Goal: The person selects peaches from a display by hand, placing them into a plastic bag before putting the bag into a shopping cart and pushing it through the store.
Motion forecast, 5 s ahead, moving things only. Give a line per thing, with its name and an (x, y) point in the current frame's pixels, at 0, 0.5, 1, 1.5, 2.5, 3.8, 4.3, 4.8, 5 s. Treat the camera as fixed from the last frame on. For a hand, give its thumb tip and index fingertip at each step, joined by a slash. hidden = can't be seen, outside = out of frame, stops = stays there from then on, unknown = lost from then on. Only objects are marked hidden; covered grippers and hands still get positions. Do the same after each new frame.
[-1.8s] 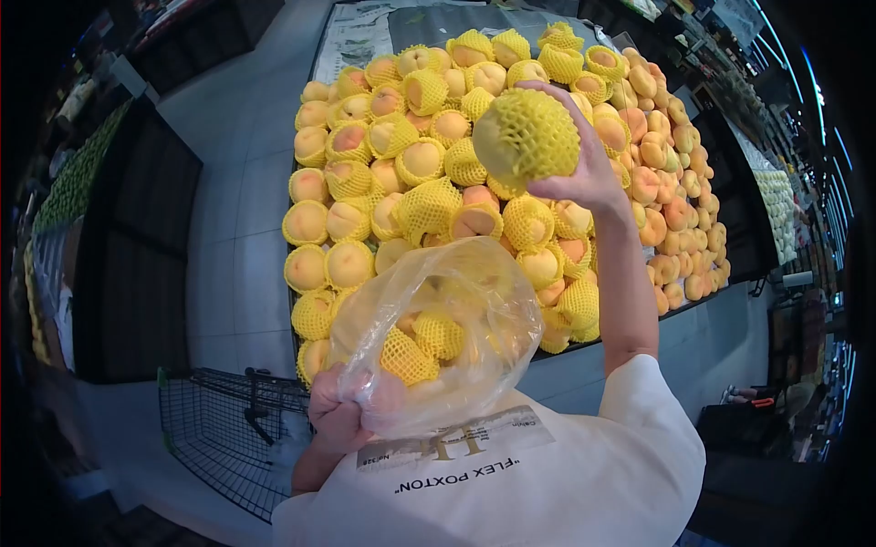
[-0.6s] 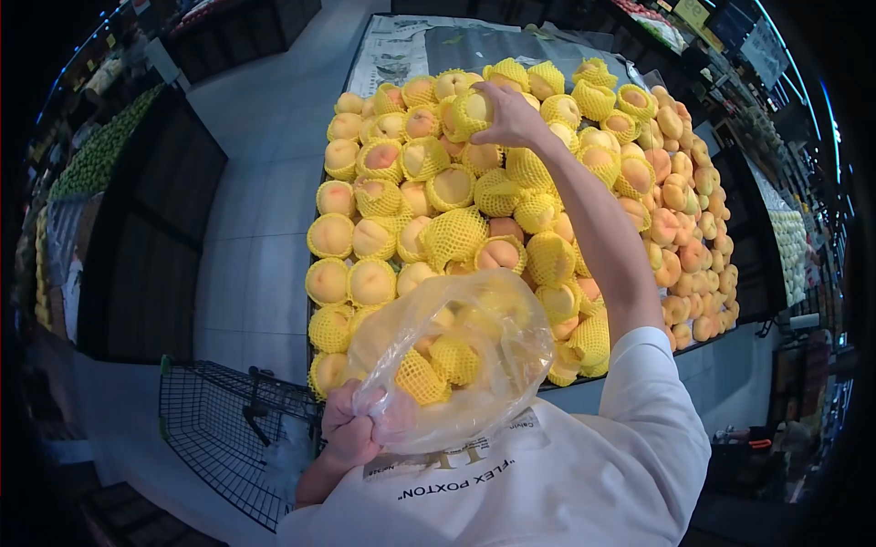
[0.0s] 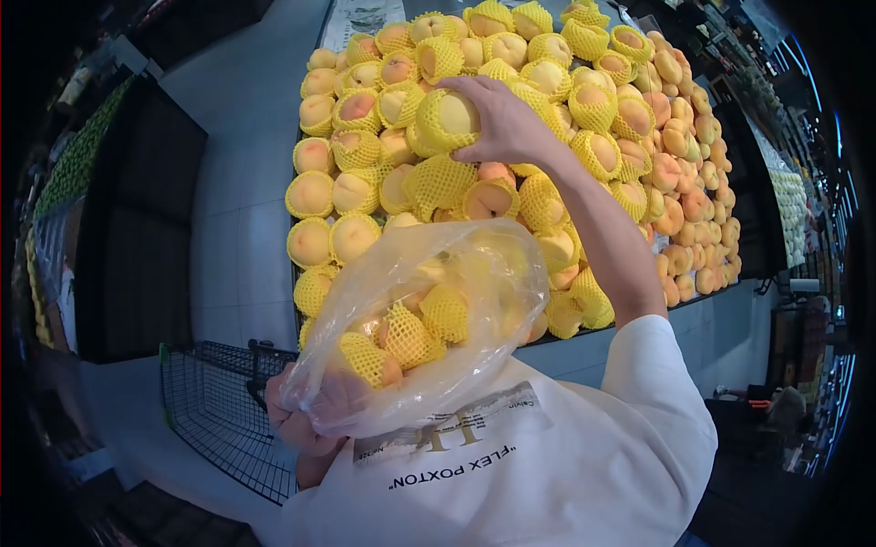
clear plastic bag: (418, 328) (391, 317) (389, 303) (388, 307) (397, 349) (406, 352) (388, 341) (404, 324) (397, 318)
peach in yellow foam net: (446, 119) (559, 281) (554, 298) (556, 301) stops
peach in yellow foam net: hidden hidden hidden hidden (359, 362) (355, 347) (445, 343) (493, 49) (475, 51)
left hand: (332, 409)/(315, 417) (288, 418)/(288, 430) (301, 426)/(298, 436) (304, 432)/(302, 442) (315, 423)/(326, 432) (354, 405)/(340, 401) (298, 390)/(301, 389) (329, 369)/(340, 396) (323, 365)/(335, 397)
right hand: (462, 149)/(444, 85) (559, 313)/(564, 246) (559, 325)/(556, 278) (559, 334)/(566, 286) (377, 382)/(372, 366) (378, 396)/(346, 370) (470, 387)/(413, 310) (482, 49)/(502, 30) (456, 41)/(485, 27)

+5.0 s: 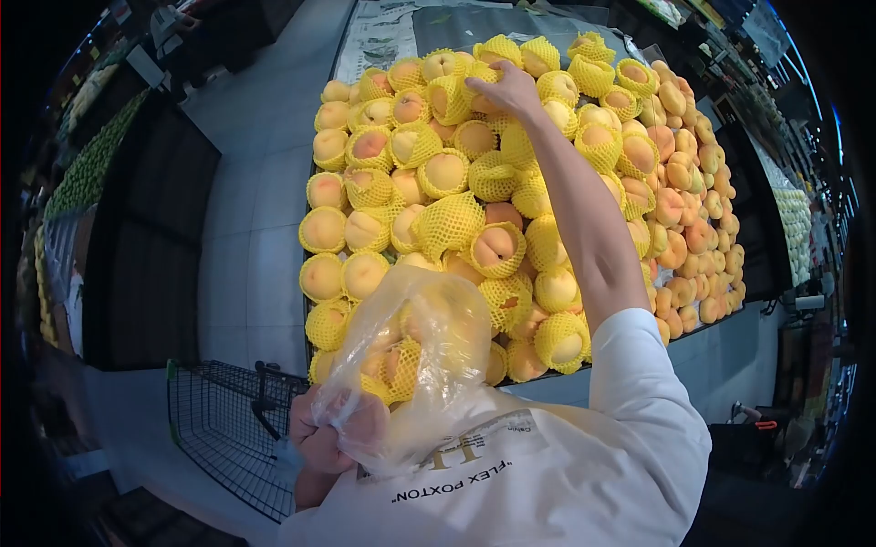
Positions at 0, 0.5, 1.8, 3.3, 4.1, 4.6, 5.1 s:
clear plastic bag: (407, 362) (404, 376) (429, 400) (448, 386) (444, 392) (441, 403) (443, 407)
left hand: (338, 403)/(347, 431) (339, 423)/(346, 449) (375, 441)/(381, 464) (360, 431)/(364, 453) (384, 440)/(382, 461) (410, 440)/(399, 463) (410, 433)/(410, 456)
right hand: (466, 82)/(495, 66) (476, 74)/(497, 61) (408, 397)/(390, 387) (560, 217)/(588, 184) (399, 406)/(390, 395) (410, 453)/(376, 439) (405, 454)/(360, 431)

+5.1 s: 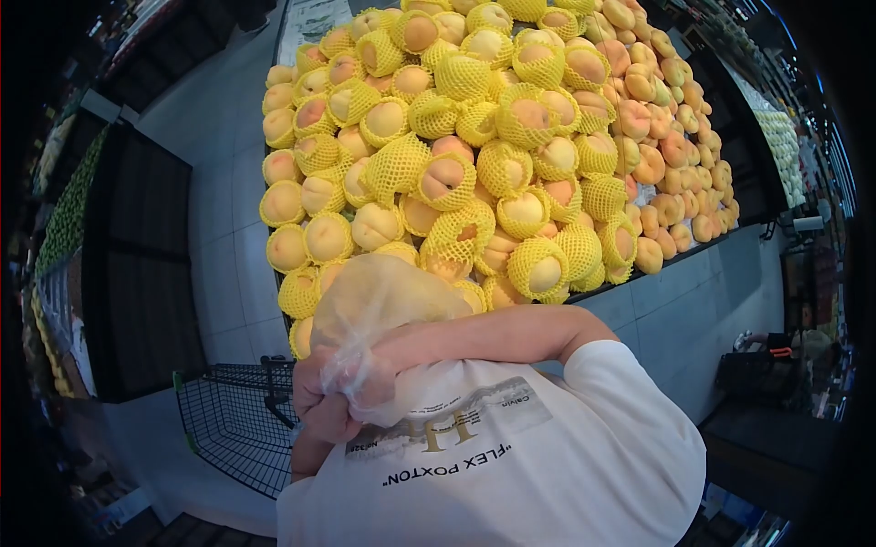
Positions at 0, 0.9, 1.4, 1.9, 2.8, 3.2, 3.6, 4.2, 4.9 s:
clear plastic bag: (383, 339) (361, 310) (366, 315) (367, 311) (381, 326) (395, 325) (418, 299) (376, 275) (365, 260)
peach in yellow foam net: hidden (468, 224) (543, 14) (518, 11) stops
peach in yellow foam net: hidden hidden hidden hidden hidden hidden (432, 287) (427, 225) outside
left hand: (348, 371)/(358, 399) (284, 371)/(282, 388) (287, 357)/(293, 387) (292, 357)/(292, 374) (324, 366)/(335, 398) (354, 394)/(349, 381) (380, 302)/(359, 257) (332, 309)/(324, 289) (311, 309)/(319, 294)
right hand: (370, 404)/(324, 386) (517, 262)/(434, 175) (525, 24)/outside (501, 29)/outside (392, 322)/(375, 314) (415, 317)/(393, 305) (435, 320)/(401, 268) (439, 264)/(420, 181) (440, 14)/outside

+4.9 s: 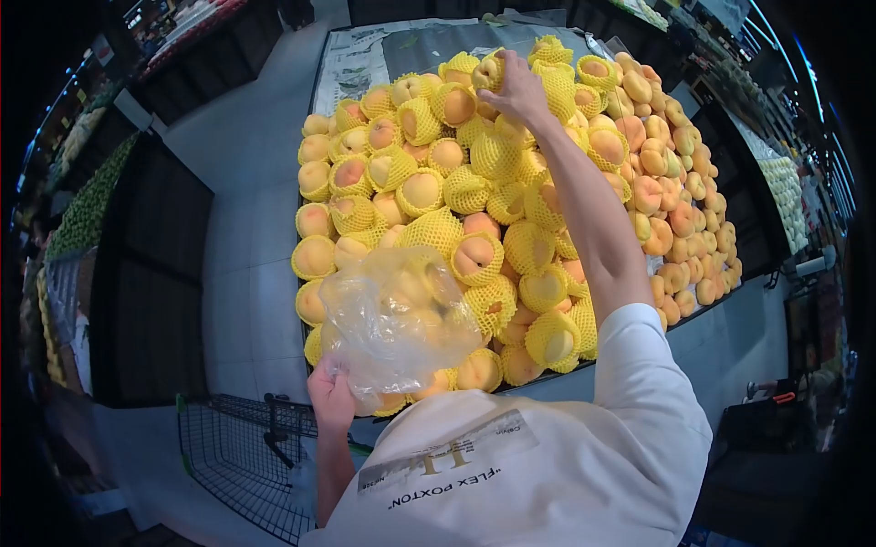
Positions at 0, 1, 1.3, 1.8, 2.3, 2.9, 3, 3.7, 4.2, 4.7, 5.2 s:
clear plastic bag: (397, 325) (404, 320) (401, 325) (405, 325) (405, 323) (409, 323) (410, 324) (405, 327) (402, 332) (378, 439) (413, 500)
peach in yellow foam net: (490, 75) (493, 93) (493, 93) (493, 93) (493, 93) (493, 93) (493, 93) (489, 95) (496, 97) (496, 97) hidden
left hand: (342, 366)/(351, 352) (347, 366)/(356, 349) (348, 365)/(356, 357) (351, 367)/(358, 356) (354, 365)/(360, 360) (356, 365)/(363, 356) (358, 367)/(365, 356) (355, 371)/(362, 359) (349, 375)/(356, 364) (382, 462)/(357, 423) (392, 497)/(394, 478)
right hand: (479, 91)/(501, 54) (532, 96)/(561, 101) (539, 103)/(572, 81) (544, 118)/(546, 80) (528, 106)/(548, 72) (534, 112)/(551, 70) (535, 114)/(551, 74) (488, 114)/(491, 71) (438, 205)/(450, 125) (406, 458)/(379, 436) (452, 527)/(432, 490)

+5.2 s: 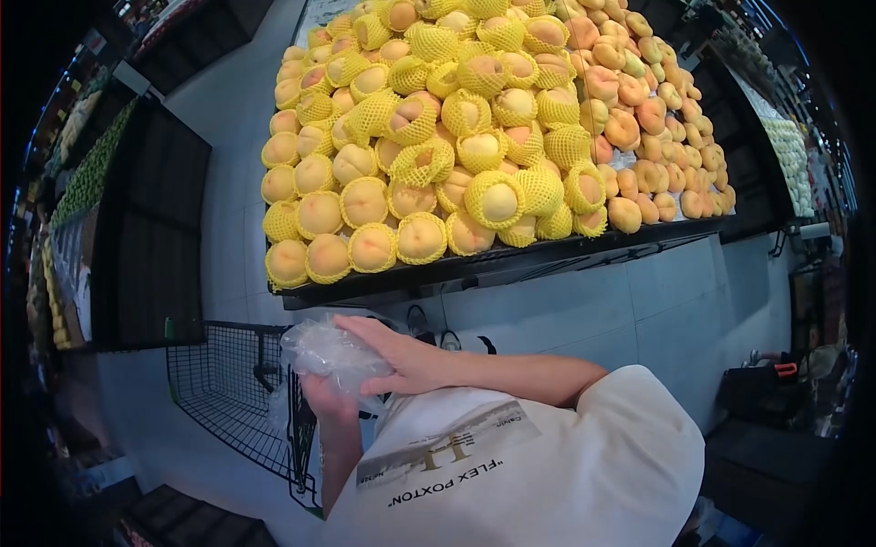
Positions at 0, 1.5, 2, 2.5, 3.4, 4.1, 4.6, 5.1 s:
clear plastic bag: (333, 356) (254, 423) (238, 432) stops
shopping cart with green trim: (239, 394) (223, 410) (216, 405) (195, 397) (168, 305) (178, 217) (188, 179) (186, 134)
left hand: (313, 354)/(318, 333) (262, 425)/(242, 418) (298, 477)/(279, 471) (259, 459)/(243, 454) (194, 382)/(181, 371) (168, 297)/(159, 285) (163, 253)/(158, 241) (163, 211)/(161, 188)
right hand: (365, 387)/(338, 326) (298, 402)/(312, 395) (283, 402)/(301, 392) (249, 390)/(269, 380) (218, 321)/(218, 287) (201, 249)/(213, 219) (200, 211)/(217, 186) (195, 188)/(205, 154)

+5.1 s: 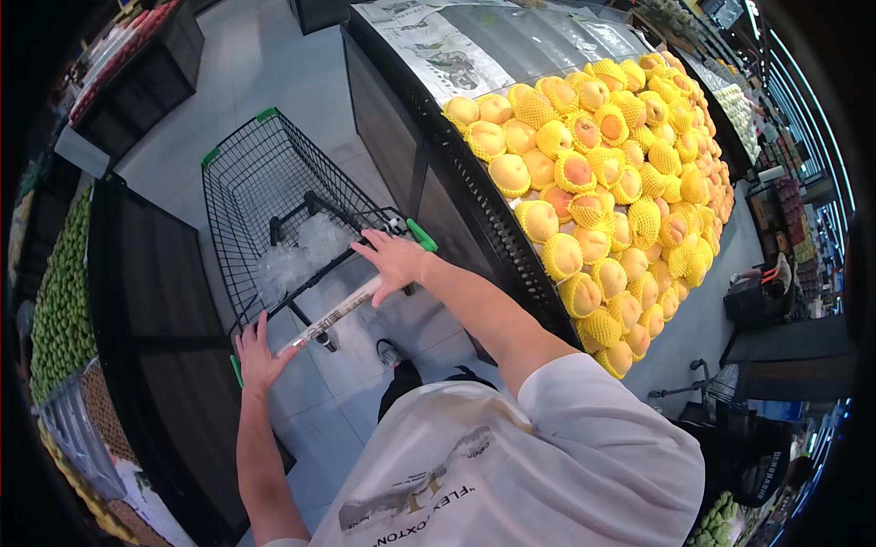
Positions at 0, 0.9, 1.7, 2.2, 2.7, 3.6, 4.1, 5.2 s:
shopping cart with green trim: (287, 212) (259, 128) (258, 69) (250, 48) (254, 31) outside outside outside
left hand: (295, 352)/(261, 314) (251, 237)/(235, 195) (238, 139)/(231, 114) (224, 105)/(223, 83) (223, 77)/(227, 59) (260, 30)/(262, 18) (286, 7)/outside outside
right hand: (376, 305)/(355, 244) (339, 181)/(318, 145) (309, 95)/(297, 75) (284, 73)/(282, 55) (276, 57)/(279, 40) (304, 15)/(309, 5) outside outside

